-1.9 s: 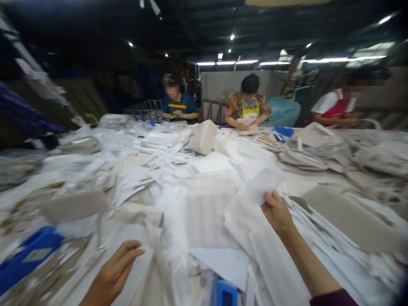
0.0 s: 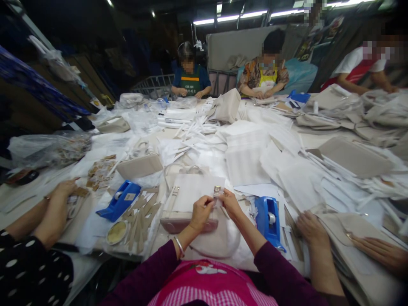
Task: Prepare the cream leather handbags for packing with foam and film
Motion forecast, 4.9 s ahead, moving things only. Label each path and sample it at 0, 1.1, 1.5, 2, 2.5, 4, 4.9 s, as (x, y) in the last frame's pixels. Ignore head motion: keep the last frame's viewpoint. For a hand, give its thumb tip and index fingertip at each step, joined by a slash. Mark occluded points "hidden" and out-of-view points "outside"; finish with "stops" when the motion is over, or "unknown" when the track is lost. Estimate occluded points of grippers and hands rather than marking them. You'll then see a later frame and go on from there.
small white foam wrap: (217, 193) (211, 194) (210, 193) stops
left hand: (213, 203)/(215, 205) (205, 193)/(200, 189) (209, 189)/(206, 186) (209, 183)/(208, 183) (209, 182)/(210, 181) (215, 193)/(216, 184) (213, 197)/(209, 189)
right hand: (217, 195)/(216, 189) (209, 204)/(207, 197) (208, 205)/(207, 197) (210, 196)/(207, 193) (211, 195)/(209, 191) (210, 186)/(212, 187) (213, 188)/(211, 188)

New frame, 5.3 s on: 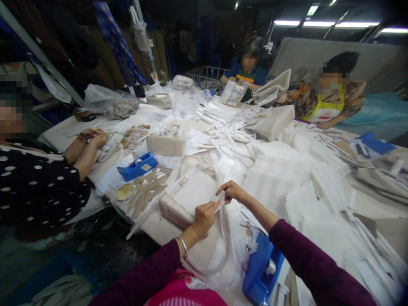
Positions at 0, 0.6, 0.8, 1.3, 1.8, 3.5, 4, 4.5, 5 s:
cream handbag with buckle straps: (189, 202) (189, 203) (188, 204) (187, 204) (182, 188) (193, 204) (190, 202) (187, 199) (187, 198)
small white foam wrap: (219, 200) (218, 200) (217, 200) (216, 197) (212, 193) (215, 208) (215, 208) (216, 197) (216, 198)
left hand: (215, 209)/(222, 201) (214, 210)/(223, 204) (215, 213)/(221, 203) (220, 199)/(219, 200) (216, 195)/(214, 199) (222, 203)/(219, 200) (221, 203)/(218, 200) unknown
right hand: (224, 198)/(216, 195) (220, 197)/(215, 195) (221, 198)/(215, 197) (220, 194)/(213, 195) (215, 193)/(219, 195) outside (243, 279)/(241, 286) (223, 200)/(221, 202) (225, 202)/(224, 199)

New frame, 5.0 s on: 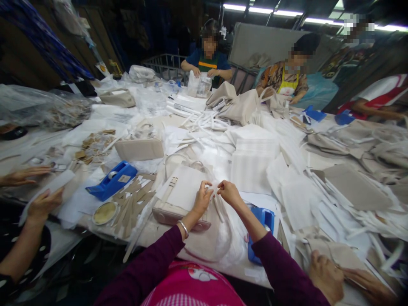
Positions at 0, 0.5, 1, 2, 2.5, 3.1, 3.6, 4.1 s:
small white foam wrap: (211, 190) (210, 189) (207, 193) (207, 190) (205, 187) stops
cream handbag with gold clasp: (341, 262) (341, 262) (341, 262) (341, 262) (341, 262) (238, 181) (238, 187) (242, 189)
left hand: (214, 190)/(212, 186) (213, 188)/(211, 182) (211, 186)/(208, 181) (205, 184)/(202, 182) (208, 191)/(208, 191) (207, 194)/(205, 194) stops
right hand: (220, 191)/(218, 189) (216, 188)/(214, 179) (214, 192)/(215, 185) (207, 201)/(210, 186) (209, 199)/(214, 188) (225, 177)/(222, 171) (230, 169)/(230, 165) (233, 169)/(229, 165)

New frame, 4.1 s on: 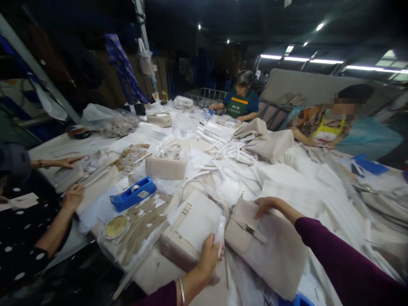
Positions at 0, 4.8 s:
cream handbag with buckle straps: (193, 231) (197, 238)
cream handbag with gold clasp: (266, 245) (177, 157)
left hand: (220, 244)/(220, 242) (228, 249)/(222, 240)
right hand: (259, 219)/(254, 210) outside

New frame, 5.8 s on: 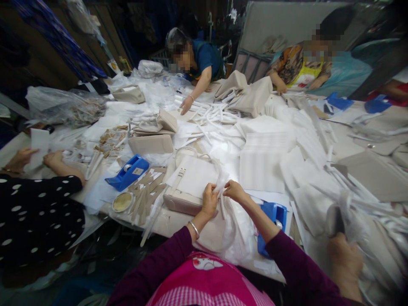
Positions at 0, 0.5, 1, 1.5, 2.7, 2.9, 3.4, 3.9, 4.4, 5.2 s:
cream handbag with buckle straps: (192, 187) (192, 187) (192, 187) (191, 189) (192, 184) (188, 183) (185, 180) (185, 182) (183, 181) (183, 179)
small white foam wrap: hidden hidden hidden hidden (215, 146) (208, 150) (188, 161) (179, 172) (179, 170) (177, 165)
left hand: (219, 191)/(218, 189) (220, 191)/(218, 187) (219, 187)/(216, 181) (212, 188)/(210, 177) (179, 172)/(179, 168) (180, 170)/(181, 168) (173, 168)/(176, 164) (172, 169)/(175, 161) (175, 164)/(179, 162) (176, 164)/(179, 163)
right hand: (225, 195)/(224, 190) (223, 190)/(223, 186) (221, 187)/(219, 183) (212, 181)/(212, 179) (221, 153)/(225, 148) unknown

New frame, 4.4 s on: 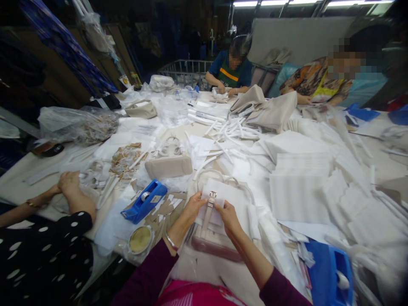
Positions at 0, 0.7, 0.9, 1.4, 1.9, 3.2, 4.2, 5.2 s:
cream handbag with buckle straps: (222, 221) (223, 220) (221, 220) (221, 221) (223, 229) (228, 230) (228, 223) (229, 228)
small white foam wrap: (214, 205) (211, 199) (210, 194) (209, 197) (207, 197) (207, 196) (211, 194) (213, 199)
left hand: (210, 199)/(211, 194) (212, 200)/(212, 195) (212, 200)/(211, 194) (213, 203)/(210, 199) (212, 207)/(211, 203) (212, 198)/(209, 199) (212, 197)/(214, 192) (216, 202)/(214, 197)
right hand: (215, 202)/(213, 201) (217, 198)/(217, 201) (211, 197)/(214, 197) (210, 195)/(214, 199) (213, 196)/(213, 193) (211, 194)/(211, 193) (213, 191)/(215, 190) (216, 195)/(215, 194)

